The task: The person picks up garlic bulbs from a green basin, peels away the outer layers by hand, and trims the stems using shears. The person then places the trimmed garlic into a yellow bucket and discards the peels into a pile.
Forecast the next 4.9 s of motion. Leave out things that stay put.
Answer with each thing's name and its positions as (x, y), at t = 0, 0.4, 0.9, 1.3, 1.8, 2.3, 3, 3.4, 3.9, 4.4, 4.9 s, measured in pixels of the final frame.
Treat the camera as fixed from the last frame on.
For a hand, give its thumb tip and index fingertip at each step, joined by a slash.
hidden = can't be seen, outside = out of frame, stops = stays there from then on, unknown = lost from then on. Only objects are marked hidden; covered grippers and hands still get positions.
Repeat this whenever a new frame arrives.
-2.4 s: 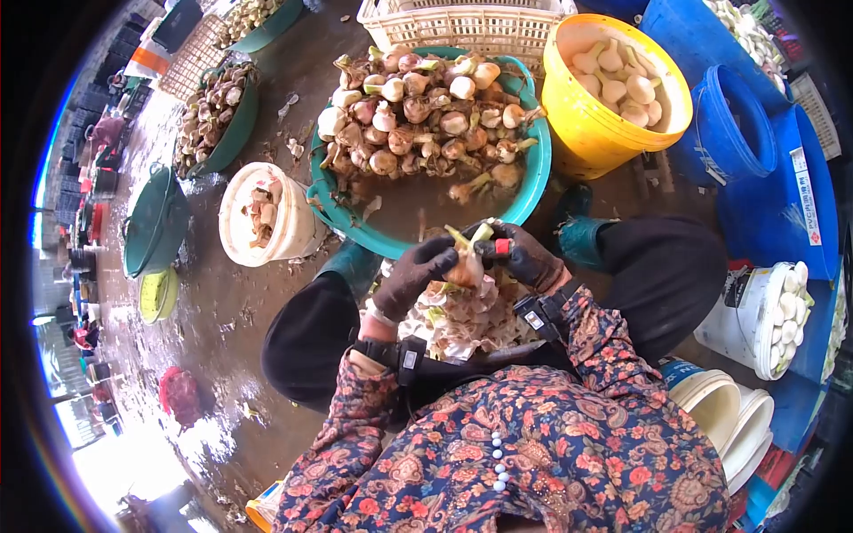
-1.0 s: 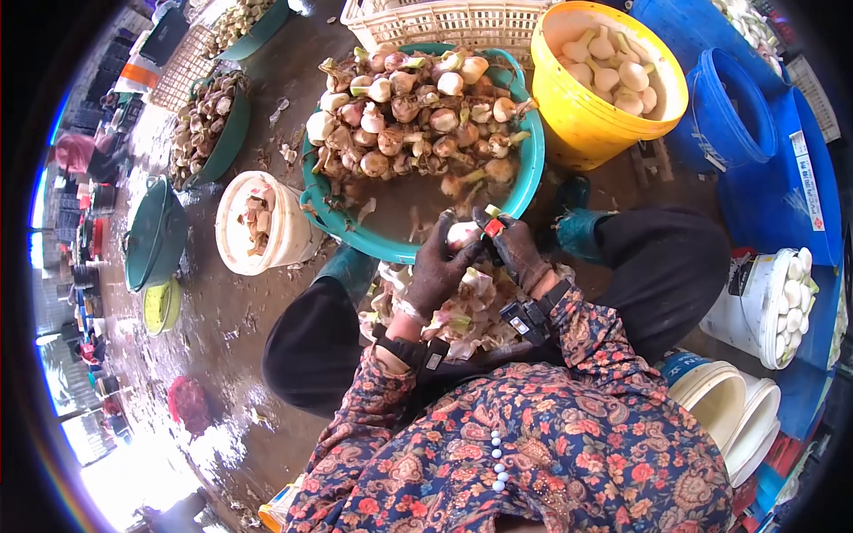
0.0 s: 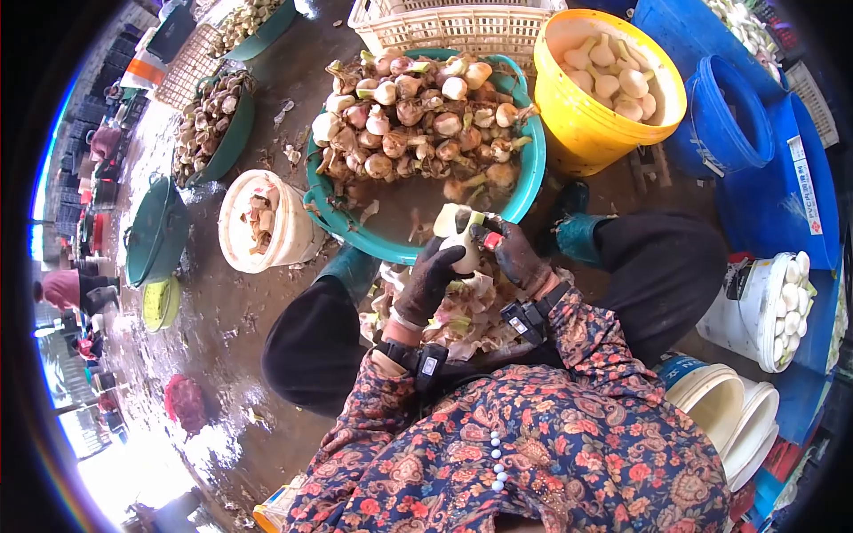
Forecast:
red-handled cutting tool: (489, 239) (510, 221) (503, 225) (520, 218) (507, 226) (511, 228) (501, 234) (576, 138) (482, 212) (508, 225) (495, 254)
garlic bulb: (461, 252) (483, 240) (483, 251) (495, 230) (493, 250) (480, 237) (472, 249) outside hidden hidden hidden
garlic bulb: (454, 189) (454, 189) (454, 189) (454, 189) (454, 189) (454, 189) (454, 189) (459, 202) (464, 219) (473, 232) (465, 242)
left hand: (466, 269)/(463, 239) (469, 304)/(467, 287) (472, 254)/(466, 238) (459, 308)/(454, 286) (485, 261)/(476, 252) (481, 291)/(455, 275) (444, 258)/(430, 243) (475, 197)/(465, 176) (480, 237)/(461, 200) (488, 257)/(469, 221) (449, 243)/(452, 235)
right hand: (477, 225)/(464, 218) (499, 212)/(491, 214) (488, 220)/(480, 230) (507, 211)/(485, 215) (490, 222)/(478, 230) (499, 224)/(475, 226) (494, 227)/(487, 230) (556, 121)/(528, 127) (474, 202)/(484, 213) (498, 211)/(473, 231) (471, 259)/(462, 233)

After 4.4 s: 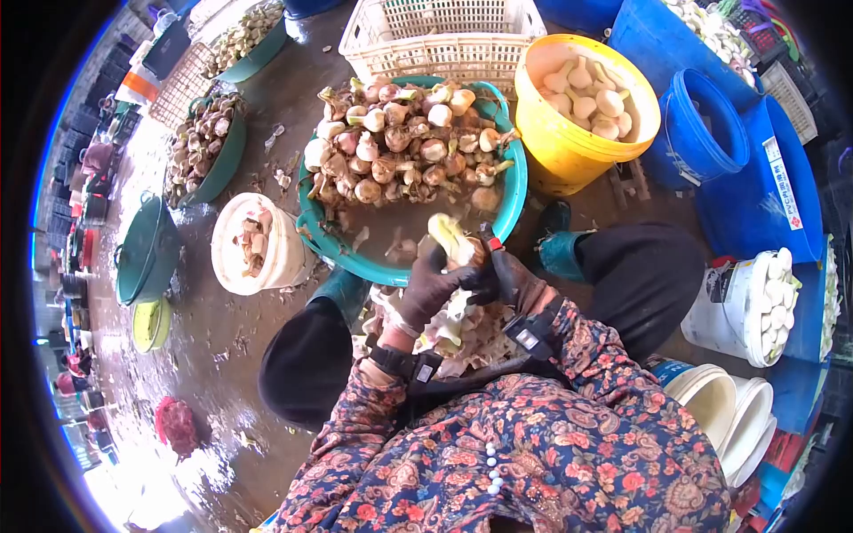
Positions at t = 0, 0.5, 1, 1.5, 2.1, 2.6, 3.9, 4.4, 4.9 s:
red-handled cutting tool: (493, 244) (482, 271) (472, 266) (502, 236) (498, 244) (533, 205) (480, 252) (462, 283) (490, 244)
garlic bulb: (461, 252) (453, 262) (446, 272) (475, 243) (468, 249) (579, 46) hidden hidden hidden
small garlic bulb: hidden hidden hidden hidden hidden hidden (460, 261) (450, 267) (460, 242)
left hand: (475, 274)/(457, 241) (438, 262)/(441, 255) (421, 269)/(422, 256) (435, 325)/(431, 301) (415, 294)/(415, 283) (464, 241)/(456, 230) (448, 269)/(450, 252) (437, 258)/(440, 258) (463, 299)/(461, 301)
right hand: (484, 231)/(461, 250) (460, 276)/(450, 253) (460, 266)/(454, 252) (491, 229)/(478, 239) (488, 234)/(469, 240) (529, 186)/(504, 206) (469, 242)/(459, 256) (449, 279)/(442, 262) (473, 239)/(453, 241)

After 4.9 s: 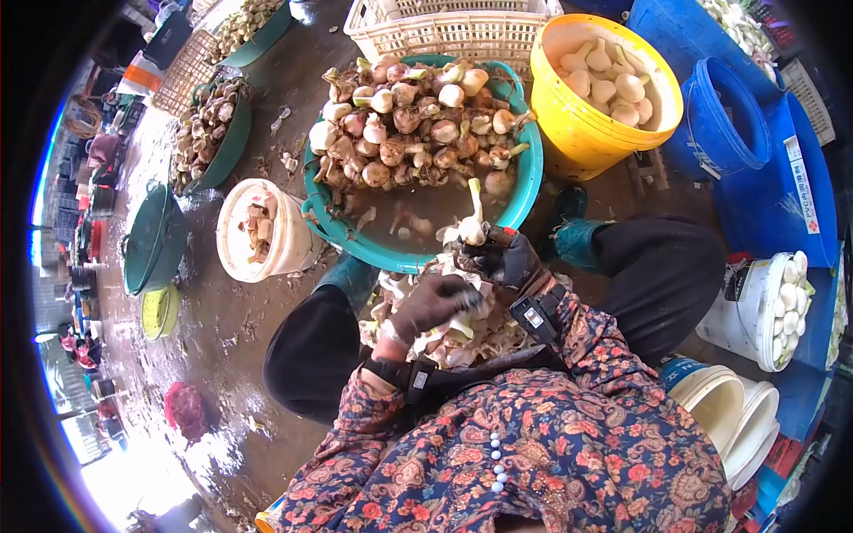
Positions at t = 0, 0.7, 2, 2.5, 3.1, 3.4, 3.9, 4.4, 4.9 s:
red-handled cutting tool: (504, 233) (474, 255) (493, 242) (487, 243) (486, 240) (487, 242) (481, 244) (479, 248) (489, 237)
small garlic bulb: (472, 231) (455, 261) (461, 244) (463, 253) (464, 250) (458, 250) (459, 255) (457, 258) (463, 250)
left hand: (474, 291)/(472, 292) (466, 274)/(456, 247) (438, 264)/(437, 256) (456, 258)/(447, 244) (453, 257)/(444, 249) (465, 276)/(456, 274) (459, 267)/(449, 246) (451, 266)/(445, 254) (457, 277)/(443, 268)
right hand: (485, 228)/(464, 229) (461, 250)/(460, 247) (476, 242)/(452, 238) (475, 239)/(456, 239) (472, 234)/(459, 245) (476, 229)/(460, 239) (470, 239)/(454, 245) (464, 239)/(456, 250) (485, 230)/(459, 240)

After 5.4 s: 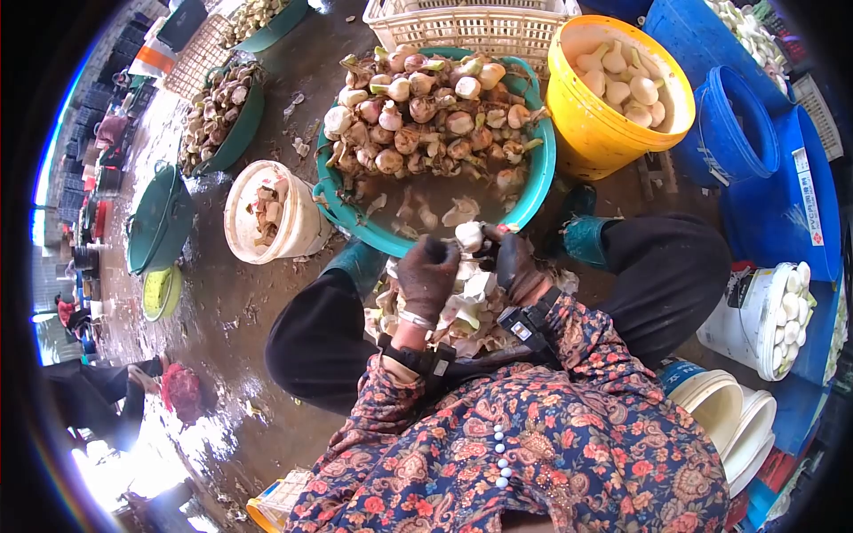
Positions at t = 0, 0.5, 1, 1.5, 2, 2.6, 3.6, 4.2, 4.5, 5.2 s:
red-handled cutting tool: (498, 231) (502, 230) (504, 229) (602, 125) (509, 216) (516, 220) (478, 273) (527, 224) (518, 222) (507, 226)
small garlic bulb: (469, 236) (471, 231) (477, 236) outside hidden hidden hidden hidden hidden hidden
garlic bulb: (509, 180) (509, 180) (509, 180) (499, 197) (489, 217) (474, 228) (465, 244) (507, 230) (490, 231) (486, 241)
left hand: (450, 245)/(438, 252) (481, 247)/(471, 238) (426, 270)/(423, 270) (520, 186)/(500, 183) (504, 234)/(492, 202) (492, 250)/(476, 221) (443, 258)/(447, 240) (378, 278)/(383, 280) (470, 262)/(471, 252) (481, 238)/(472, 242)
right hand: (489, 222)/(473, 223) (493, 221)/(472, 230) (494, 222)/(478, 230) (597, 104)/(552, 119) (503, 204)/(514, 216) (507, 210)/(484, 226) (470, 269)/(461, 241) (502, 239)/(493, 228) (492, 233)/(482, 219) (490, 227)/(480, 232)

